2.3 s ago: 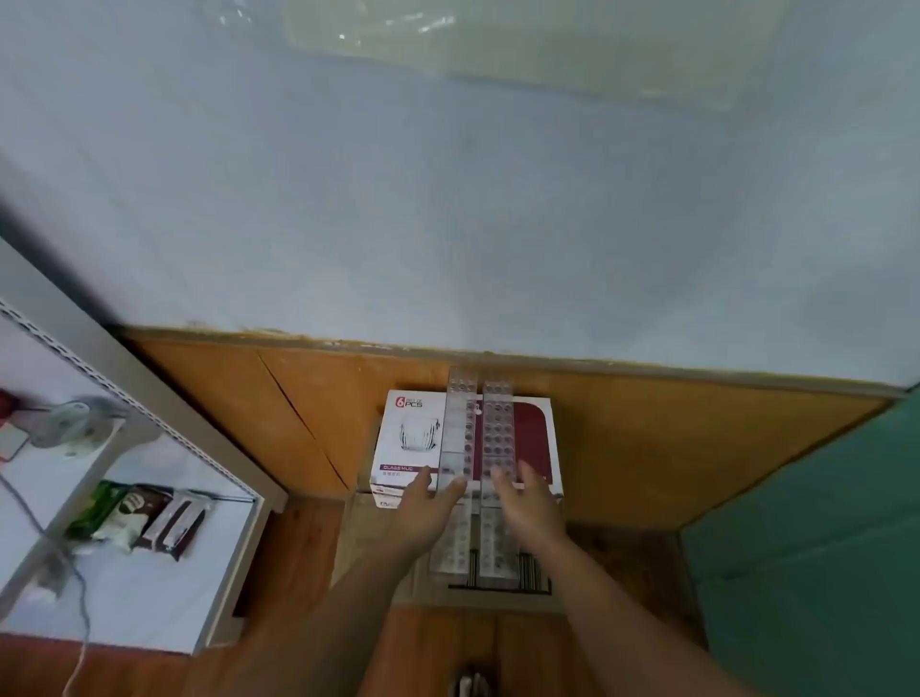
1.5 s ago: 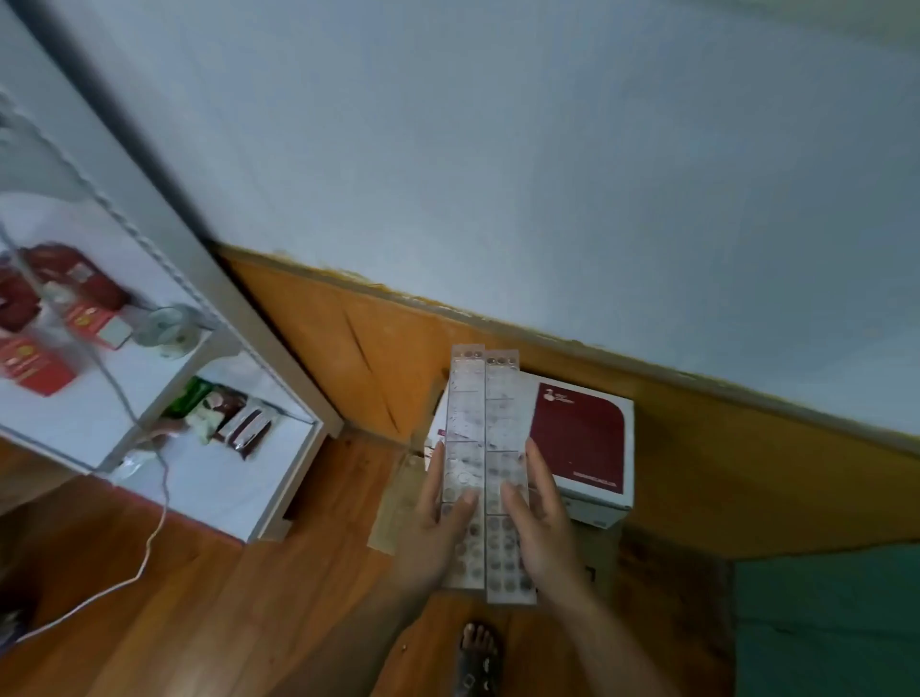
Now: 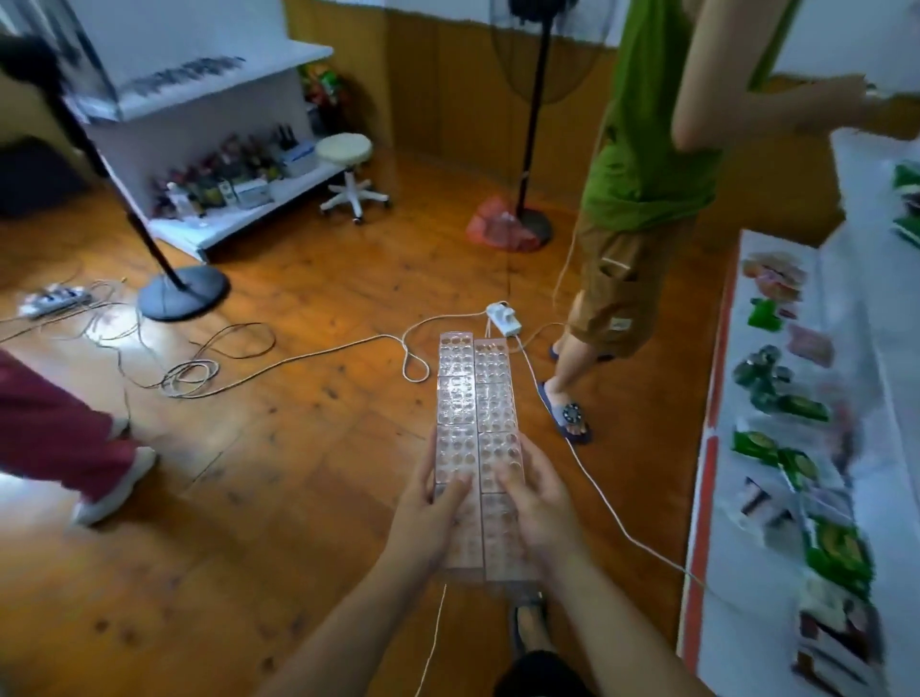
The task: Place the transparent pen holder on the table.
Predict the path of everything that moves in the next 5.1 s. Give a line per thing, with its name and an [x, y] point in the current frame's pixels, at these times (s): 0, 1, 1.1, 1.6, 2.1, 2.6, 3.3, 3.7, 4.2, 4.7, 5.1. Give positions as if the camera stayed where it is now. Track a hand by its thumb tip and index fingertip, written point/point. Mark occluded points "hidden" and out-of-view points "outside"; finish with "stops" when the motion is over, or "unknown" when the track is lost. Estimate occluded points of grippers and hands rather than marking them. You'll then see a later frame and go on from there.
transparent pen holder: [479, 454] [397, 207] [369, 187] [314, 127] [295, 89] [297, 58] [313, 43] [302, 28] [298, 27] [283, 38] [282, 41]
left hand: [467, 472]/[442, 422] [395, 212]/[371, 196] [366, 193]/[341, 177] [310, 129]/[291, 118] [290, 88]/[277, 83] [294, 56]/[289, 51] [310, 42]/[304, 37] [301, 29]/[292, 26] [299, 29]/[291, 28] [283, 39]/[275, 41] [278, 48]/[273, 45]
right hand: [491, 461]/[502, 432] [408, 210]/[407, 199] [379, 191]/[380, 183] [321, 129]/[323, 124] [300, 89]/[303, 88] [301, 59]/[307, 58] [318, 45]/[319, 45] [307, 28]/[307, 28] [304, 29]/[301, 29] [288, 40]/[287, 39] [285, 40]/[288, 41]

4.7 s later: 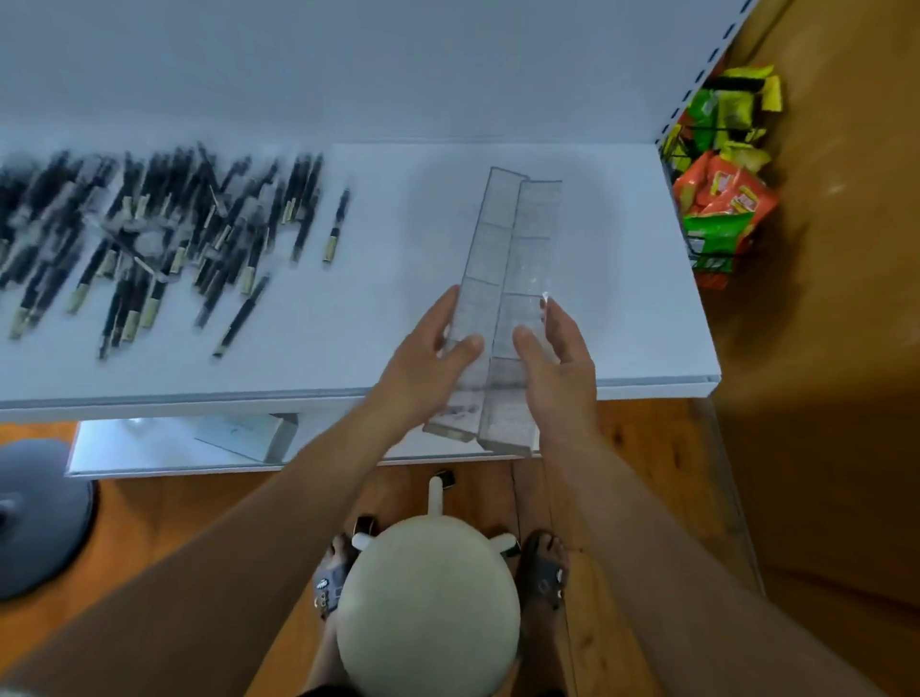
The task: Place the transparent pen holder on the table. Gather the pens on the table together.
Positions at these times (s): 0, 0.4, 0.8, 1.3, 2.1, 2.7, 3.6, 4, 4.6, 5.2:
transparent pen holder: [502, 309] [533, 255] [523, 240] [529, 216] [550, 211] stops
pile of black pens: [161, 237] [161, 237] [161, 237] [161, 237] [161, 237] [161, 237] [161, 237] [305, 246] [316, 248] [352, 254]
left hand: [485, 329]/[468, 282] [487, 276]/[503, 229] [427, 267]/[376, 246] [426, 182]/[399, 170] [132, 315]/[138, 293] outside outside outside outside outside
right hand: [521, 326]/[540, 293] [541, 274]/[571, 258] [626, 185]/[643, 168] [641, 187]/[657, 175] [314, 263]/[357, 245] outside/[65, 419] outside outside outside outside

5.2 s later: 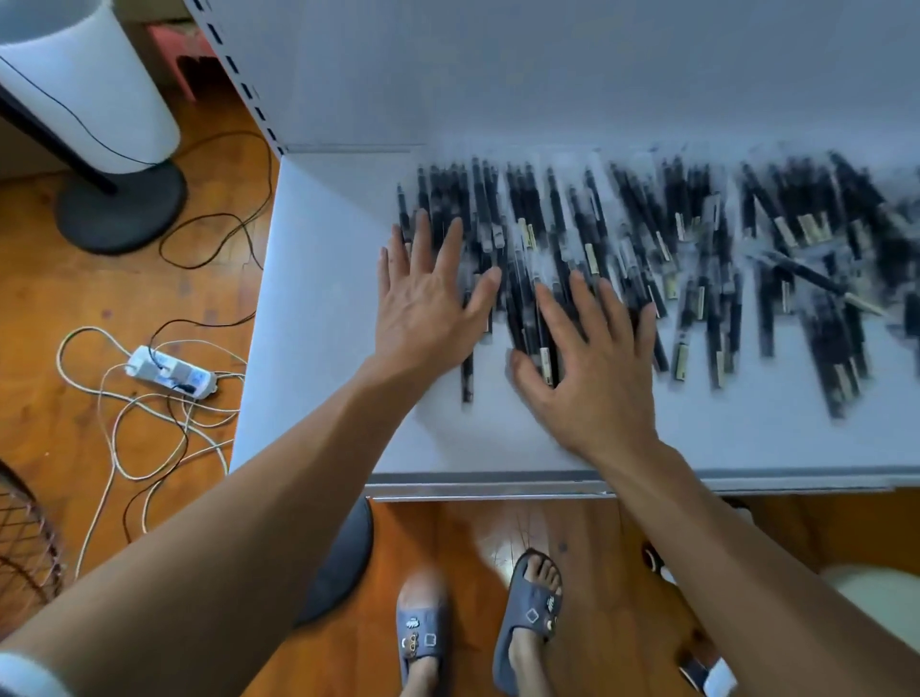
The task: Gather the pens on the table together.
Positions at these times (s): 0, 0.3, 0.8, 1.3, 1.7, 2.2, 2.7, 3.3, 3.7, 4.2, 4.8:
pile of black pens: [654, 266] [674, 274] [689, 267] [673, 265] [666, 273] [690, 275] [696, 274] [743, 264] [748, 268] [760, 265] [786, 259]
black pen with clear cap: hidden hidden hidden hidden hidden hidden hidden [811, 275] [787, 328] [637, 604] [637, 604]
left hand: [493, 267]/[455, 213] [544, 263]/[487, 209] [619, 261]/[565, 193] [703, 257]/[674, 204] [593, 219]/[536, 175] [716, 222]/[660, 172] [678, 230]/[615, 186] [814, 231]/[752, 174] [797, 226]/[739, 179] [844, 222]/[794, 174] outside
right hand: [518, 348]/[543, 281] [554, 341]/[576, 283] [741, 291]/[751, 250] [830, 298]/[859, 279] [781, 291]/[800, 265] [759, 288]/[785, 258] [884, 269]/[900, 256] [893, 254]/outside outside outside outside

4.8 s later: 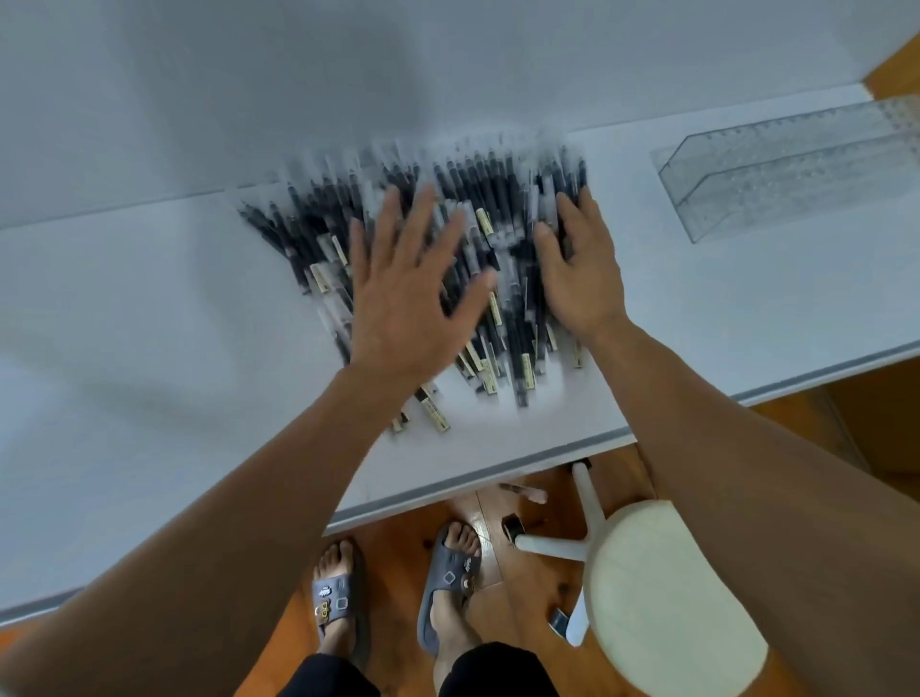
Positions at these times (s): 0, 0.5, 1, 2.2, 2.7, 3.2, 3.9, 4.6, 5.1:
black pen with clear cap: [523, 492] [523, 492] [523, 492] [523, 492] [523, 492] [523, 492] [524, 644] outside [587, 405]
black pen with clear cap: hidden hidden hidden [480, 391] [724, 678] [485, 564] [470, 556] outside [493, 439]
left hand: [490, 268]/[456, 198] [450, 257]/[418, 193] [452, 253]/[421, 194] [489, 411]/[489, 384] outside/[786, 678] [520, 578]/[514, 570] [508, 575]/[509, 572] outside [511, 445]/[516, 434]
right hand: [543, 224]/[564, 193] [520, 230]/[547, 195] [525, 242]/[552, 201] [591, 446]/[583, 421] [605, 661]/[601, 635] [513, 611]/[516, 611] [505, 598]/[509, 601] [658, 670]/[668, 676] [599, 412]/[595, 413]

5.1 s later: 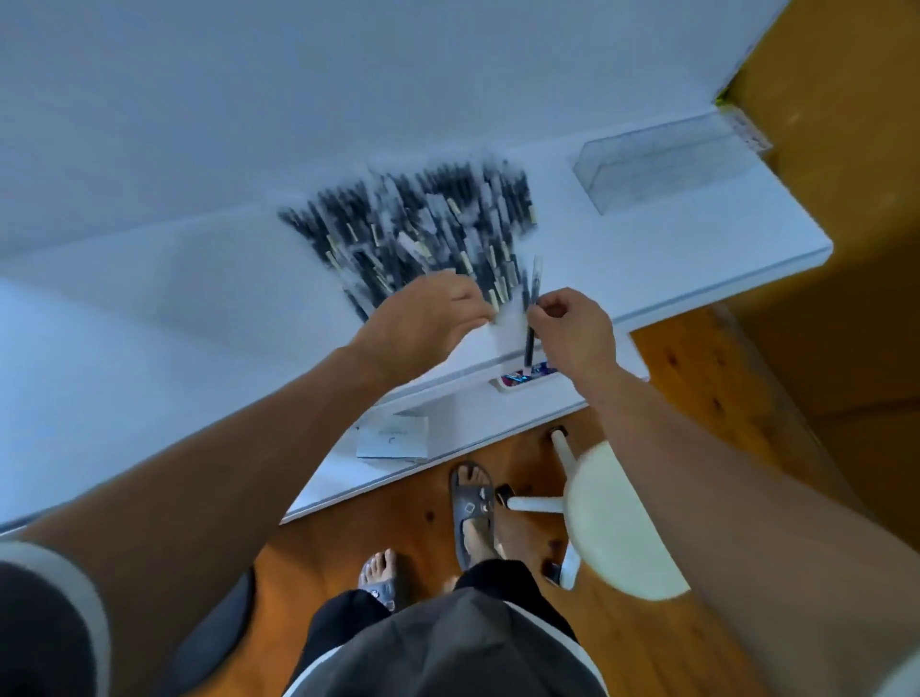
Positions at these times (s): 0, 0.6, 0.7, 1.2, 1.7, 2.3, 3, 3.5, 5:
black pen with clear cap: [532, 316] [533, 294] [524, 294] [529, 263] hidden hidden hidden hidden hidden
left hand: [478, 315]/[481, 315] [449, 235]/[432, 200] [443, 242]/[417, 209] [451, 236]/[425, 201] [408, 223]/[358, 200] [409, 207]/[359, 192] [439, 210]/[391, 186] [433, 195]/[386, 172] [408, 255]/[404, 254]
right hand: [534, 306]/[533, 310] [512, 246]/[521, 249] [512, 259]/[525, 258] [523, 246]/[535, 227] [492, 199]/[514, 183] [489, 182]/[509, 173] [477, 207]/[501, 192] [469, 187]/[492, 170] [506, 251]/[508, 247]

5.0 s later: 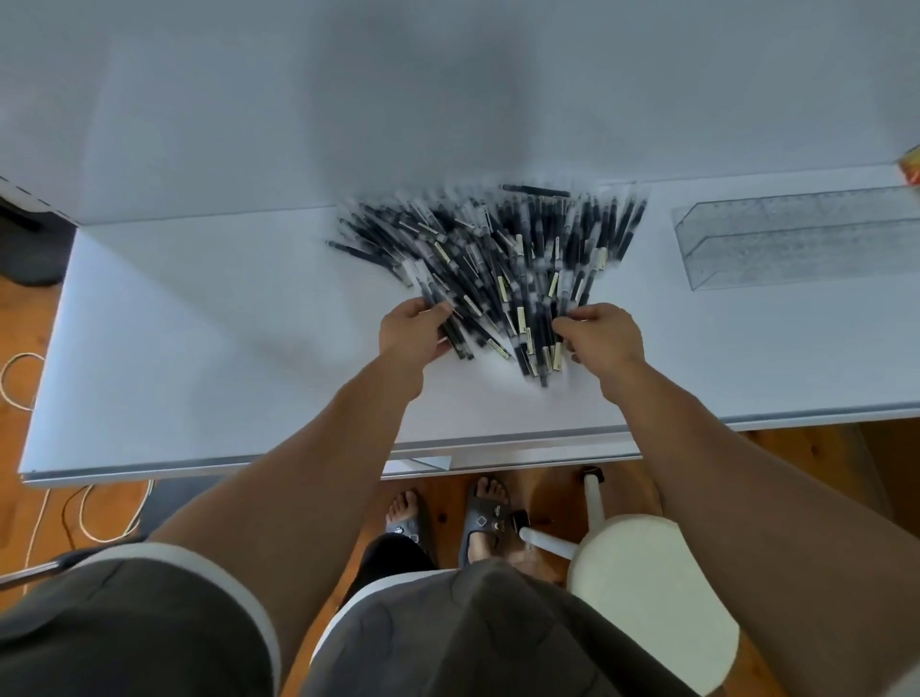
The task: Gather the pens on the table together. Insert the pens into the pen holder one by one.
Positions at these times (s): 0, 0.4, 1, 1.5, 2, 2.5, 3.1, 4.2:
black pen with cream label: [556, 328] [571, 343] [571, 353] [713, 353] [761, 263] [776, 242] [783, 188] [744, 225]
pair of black pens: [440, 313] [454, 314] [466, 310] [573, 317] [682, 258] [675, 222] [691, 200] [719, 214]
left hand: [448, 306]/[446, 303] [456, 314]/[467, 310] [471, 317]/[479, 321] [580, 336]/[583, 347] [691, 269]/[696, 264] [684, 227]/[687, 218] [691, 210]/[707, 198] [728, 215]/[739, 206]
right hand: [557, 321]/[562, 316] [563, 341]/[565, 339] [566, 349]/[566, 355] [713, 348]/[718, 352] [763, 261]/[767, 261] [775, 249]/[777, 243] [792, 175]/[793, 179] [776, 202]/[771, 201]

